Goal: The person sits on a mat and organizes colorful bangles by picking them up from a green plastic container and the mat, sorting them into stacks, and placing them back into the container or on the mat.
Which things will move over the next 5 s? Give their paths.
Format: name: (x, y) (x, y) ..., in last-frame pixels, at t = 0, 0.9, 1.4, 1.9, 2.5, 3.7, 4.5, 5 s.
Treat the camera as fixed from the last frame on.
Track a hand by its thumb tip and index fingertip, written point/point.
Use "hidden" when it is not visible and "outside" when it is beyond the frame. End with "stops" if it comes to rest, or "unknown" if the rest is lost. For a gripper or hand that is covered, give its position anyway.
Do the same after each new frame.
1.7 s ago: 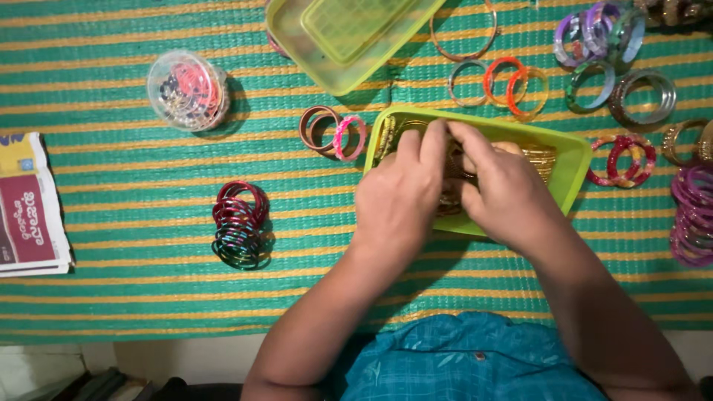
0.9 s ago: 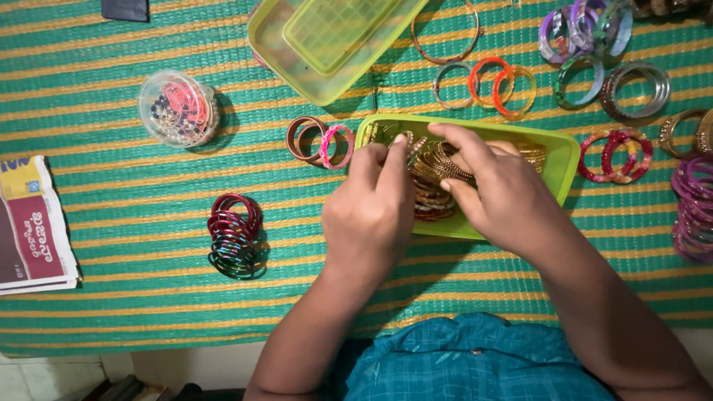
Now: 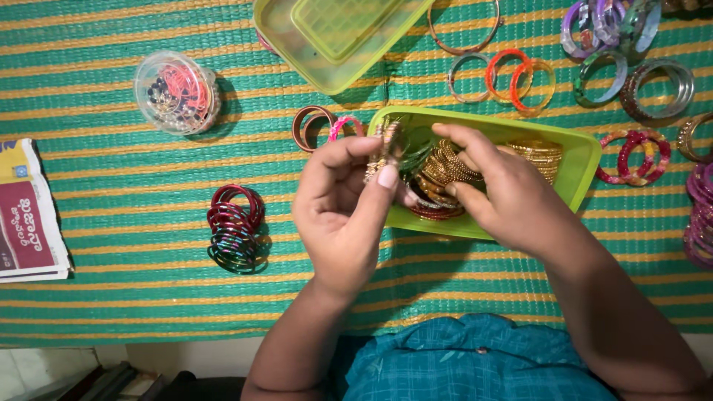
stack of beaded gold bangles: (449, 166) (455, 165) (473, 165) (497, 164) (508, 154) (489, 164) (504, 170) (563, 142)
pair of stone-studded gold bangles: (382, 150) (389, 149) (399, 150) (421, 158) (434, 164) (460, 178) (474, 184) (514, 147)
left hand: (386, 174)/(375, 144) (389, 171)/(380, 140) (394, 173)/(388, 147) (375, 175)/(396, 132) (370, 181)/(408, 122) (446, 248)/(459, 134) (442, 221)/(469, 128) (445, 197)/(457, 161)
right hand: (452, 190)/(440, 127) (455, 185)/(451, 125) (471, 189)/(469, 128) (504, 192)/(513, 119) (514, 180)/(544, 107) (474, 221)/(509, 108) (482, 218)/(503, 105) (526, 182)/(586, 67)

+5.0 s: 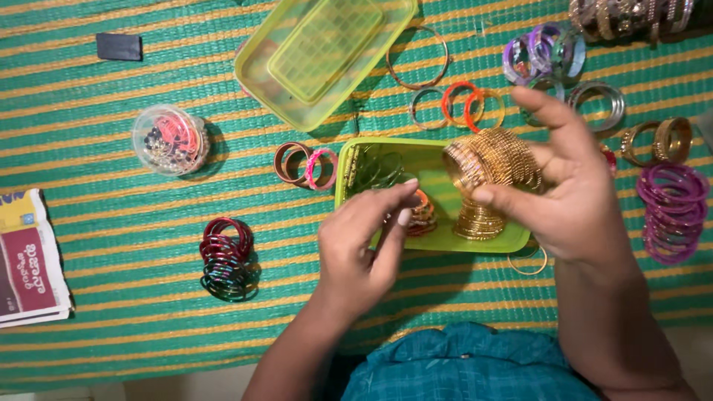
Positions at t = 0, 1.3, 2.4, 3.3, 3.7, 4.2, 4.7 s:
stack of beaded gold bangles: (504, 159) (499, 153) (499, 163) (514, 165) stops
pair of stone-studded gold bangles: (465, 167) (466, 164) (469, 174) (484, 174) (483, 173) (489, 174) (482, 177)
bunch of red, white and orange bangles: (418, 214) (414, 203) (419, 204) (411, 217) (410, 226) (412, 228) (274, 227)
left hand: (408, 216)/(414, 183) (410, 223)/(424, 194) (439, 224)/(440, 194) (401, 228)/(432, 210) (401, 233)/(433, 216) (414, 258)/(442, 221) (266, 252)/(228, 194)
right hand: (479, 196)/(512, 96) (479, 193)/(499, 106) (478, 198)/(498, 111) (491, 199)/(517, 115) (490, 199)/(520, 117) (493, 198)/(530, 116) (493, 199)/(525, 112)

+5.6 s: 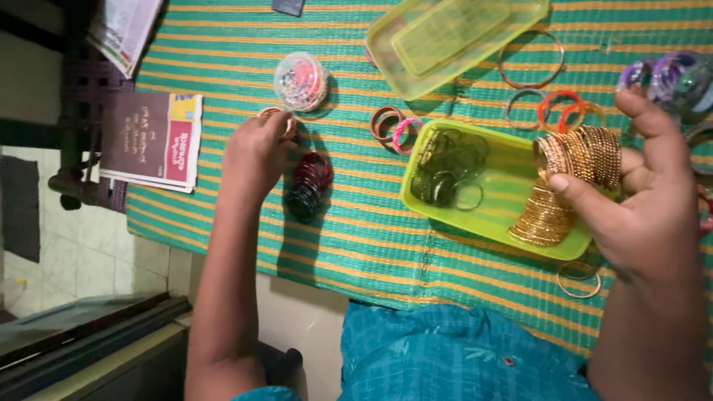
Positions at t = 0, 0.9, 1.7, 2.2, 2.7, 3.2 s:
stack of beaded gold bangles: (588, 156) (611, 160) (557, 196) (551, 203) (534, 204) (522, 208)
pair of stone-studded gold bangles: (553, 159) (572, 161) (527, 204) (523, 211) (511, 218) hidden
bunch of red, white and orange bangles: (276, 126) (308, 142) stops
left hand: (293, 144)/(288, 116) (517, 182)/(520, 179) (506, 247)/(481, 237) (507, 234)/(473, 231) (504, 227)/(475, 225) (507, 228)/(478, 225)
right hand: (557, 178)/(617, 96) (568, 186)/(642, 100) (539, 228)/(550, 143) (537, 233)/(552, 151) (526, 239)/(525, 160) (519, 238)/(511, 152)

